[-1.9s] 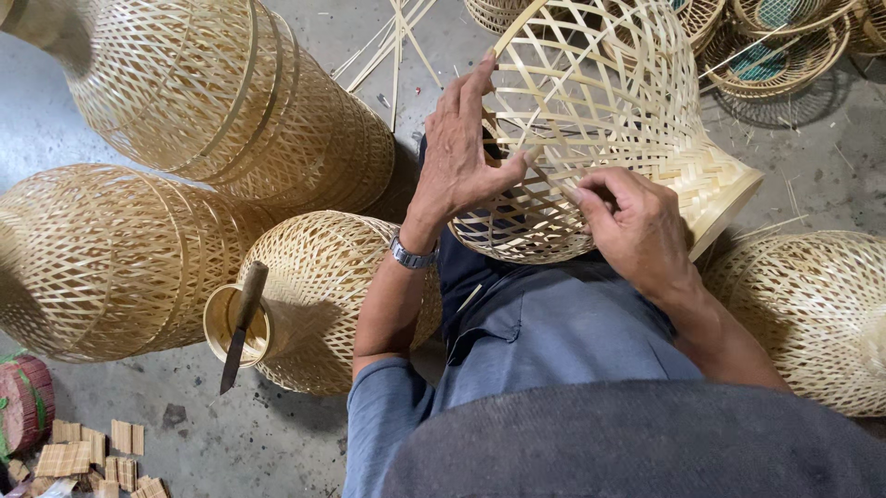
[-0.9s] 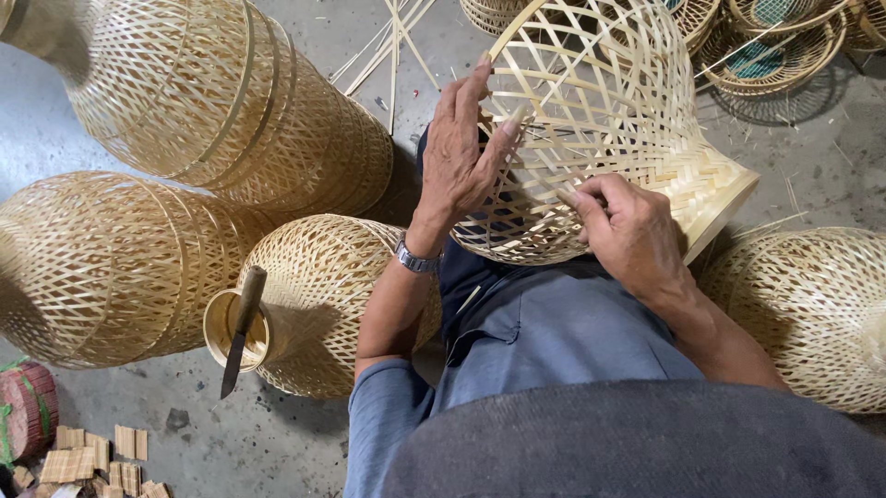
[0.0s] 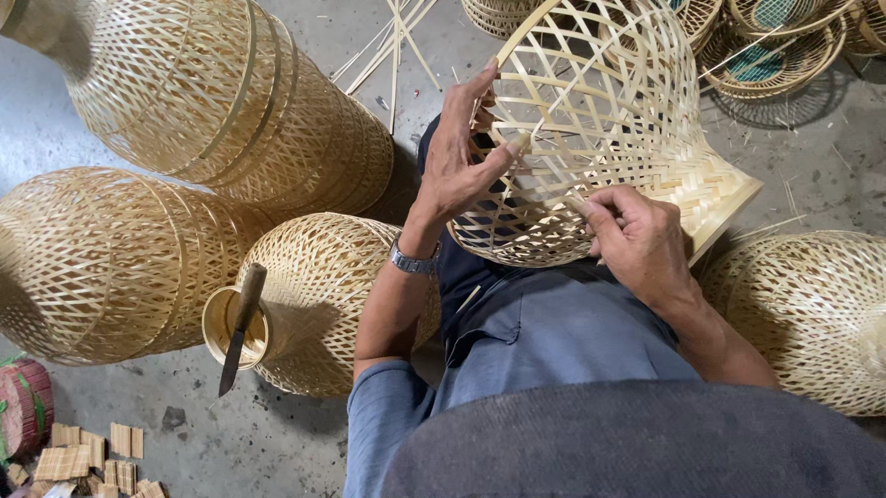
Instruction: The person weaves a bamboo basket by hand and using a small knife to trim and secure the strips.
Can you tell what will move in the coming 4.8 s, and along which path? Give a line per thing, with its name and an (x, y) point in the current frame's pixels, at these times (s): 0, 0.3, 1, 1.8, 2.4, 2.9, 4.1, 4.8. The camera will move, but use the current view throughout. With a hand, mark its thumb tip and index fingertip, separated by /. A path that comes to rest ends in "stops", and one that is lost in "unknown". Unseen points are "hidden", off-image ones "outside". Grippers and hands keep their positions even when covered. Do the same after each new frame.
left hand: (517, 147)/(491, 67) (521, 146)/(494, 71) (525, 153)/(493, 73) (517, 152)/(497, 81) (514, 153)/(497, 94) (515, 153)/(499, 90) (521, 154)/(493, 76) (538, 161)/(490, 80)

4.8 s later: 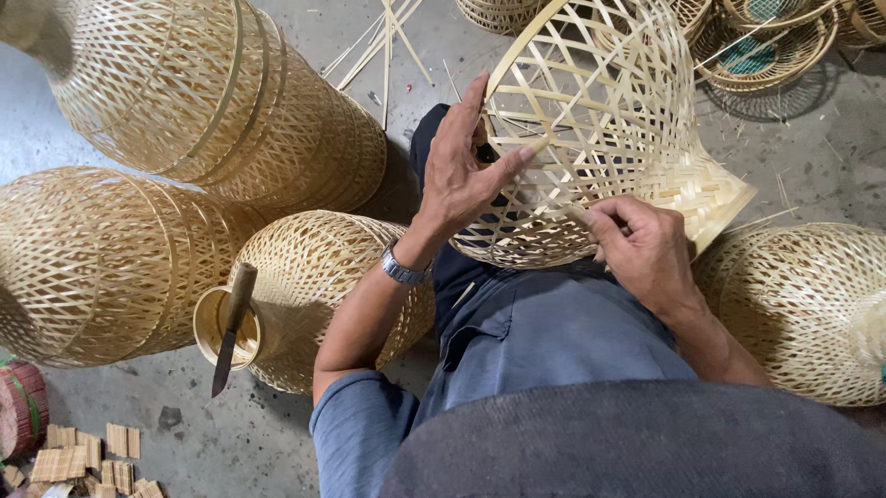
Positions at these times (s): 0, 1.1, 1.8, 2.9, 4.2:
left hand: (532, 155)/(482, 73) (502, 135)/(473, 69) (516, 158)/(520, 130) (523, 161)/(503, 104) (520, 150)/(530, 112)
right hand: (587, 215)/(584, 217) (541, 197)/(542, 163) (548, 180)/(545, 149) (543, 179)/(551, 151) (558, 195)/(546, 164)

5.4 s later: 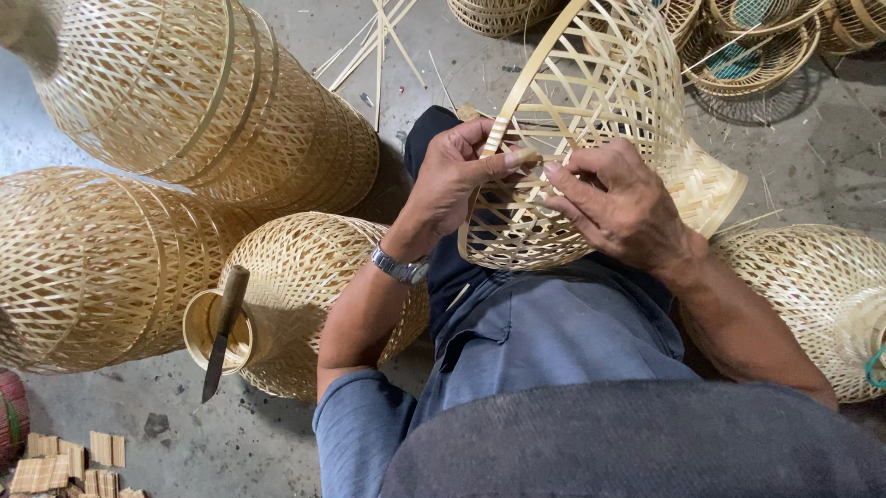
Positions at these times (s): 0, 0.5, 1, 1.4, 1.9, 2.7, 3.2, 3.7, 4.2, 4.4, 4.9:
unfinished open-weave bamboo basket: (606, 130) (608, 130) (607, 127) (595, 127) (581, 121) (582, 117) (585, 120) stops
left hand: (515, 154)/(520, 136) (520, 156)/(531, 139) (517, 146)/(534, 128) (502, 113)/(522, 81) (490, 89)/(509, 63) (507, 89)/(478, 19) (517, 102)/(477, 22) (523, 114)/(475, 23) (555, 157)/(473, 41) (551, 154)/(472, 42) (544, 144)/(476, 45)
right hand: (548, 207)/(547, 171) (558, 191)/(560, 168) (562, 174)/(571, 157) (594, 166)/(594, 146) (591, 202)/(603, 193) (575, 198)/(586, 191) (577, 187)/(581, 187) (576, 184)/(582, 184) (583, 191)/(582, 185) stops

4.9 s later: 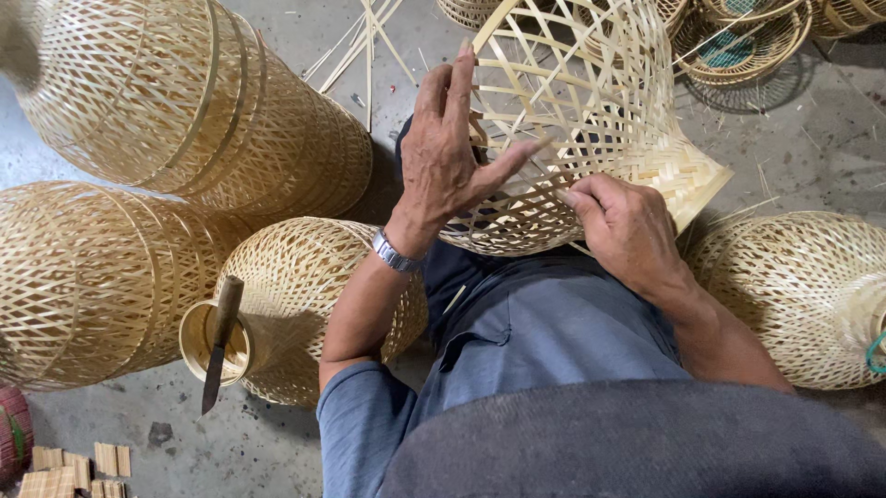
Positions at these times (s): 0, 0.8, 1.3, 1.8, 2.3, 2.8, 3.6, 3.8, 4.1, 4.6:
left hand: (534, 148)/(462, 50) (500, 117)/(464, 47) (513, 128)/(463, 51) (480, 105)/(465, 48) (476, 96)/(469, 53) (473, 97)/(470, 55) (480, 101)/(476, 58) stops
right hand: (570, 195)/(574, 194) (571, 196)/(573, 193) (570, 195)/(571, 190) (570, 200)/(573, 197) (522, 129)/(528, 121) (504, 118)/(525, 112) (519, 121)/(546, 120) (513, 126)/(541, 120) stops

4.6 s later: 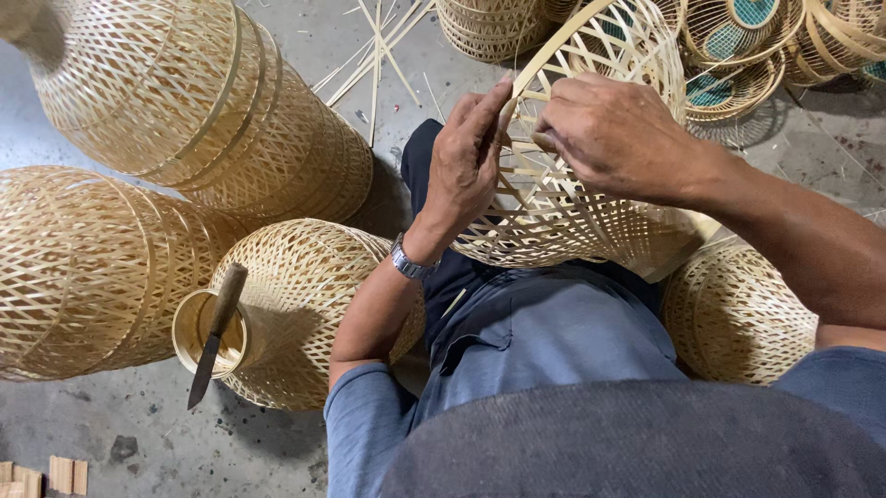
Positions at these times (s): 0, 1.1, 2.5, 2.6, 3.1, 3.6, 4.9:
unfinished open-weave bamboo basket: (584, 144) (583, 148) (593, 122) (595, 124) (597, 129) (602, 129) (603, 135)
left hand: (507, 120)/(509, 79) (504, 121)/(508, 80) (502, 166)/(512, 127) (503, 170)/(513, 133) (505, 184)/(518, 149) stops
right hand: (539, 145)/(561, 136) (541, 106)/(547, 102) (546, 166)/(558, 157) (543, 170)/(553, 153) (547, 185)/(545, 156) (545, 189)/(558, 175) (559, 197)/(547, 180)

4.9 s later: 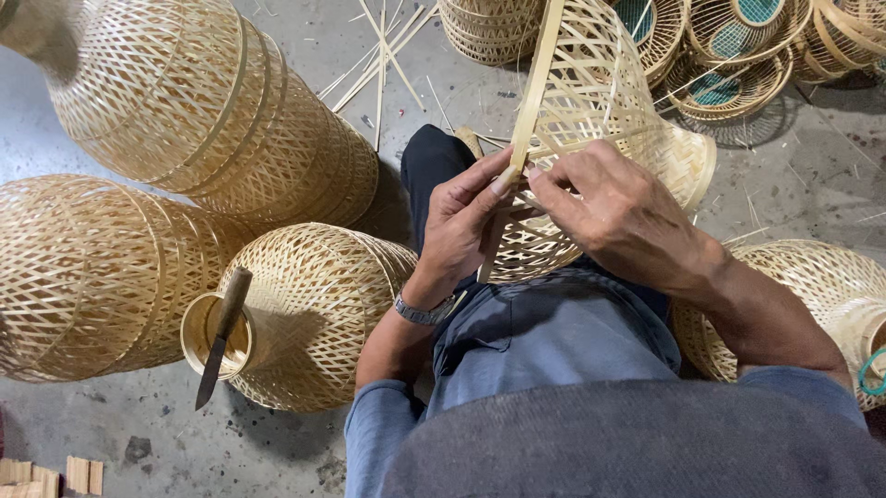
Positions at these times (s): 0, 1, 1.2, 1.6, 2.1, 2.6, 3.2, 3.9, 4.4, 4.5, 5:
unfinished open-weave bamboo basket: (595, 130) (617, 140) (643, 146) (667, 157) (668, 155) (657, 143) (637, 141) (645, 113) (652, 129) (642, 134) (655, 136)
left hand: (502, 182)/(516, 146) (520, 173)/(537, 143) (539, 170)/(560, 143) (559, 167)/(581, 138) (571, 172)/(590, 135) (561, 157)/(575, 121) (541, 122)/(548, 93) (543, 69)/(543, 39) (565, 49)/(581, 27) (559, 52)/(578, 34) (571, 71)/(594, 47)
right hand: (553, 192)/(541, 176) (562, 187)/(557, 167) (584, 193)/(588, 166) (598, 194)/(608, 168) (587, 194)/(613, 164) (576, 187)/(599, 156) (592, 165)/(625, 142) (606, 212)/(650, 167) (675, 204)/(729, 174) (659, 211)/(706, 179) (601, 150)/(610, 150)

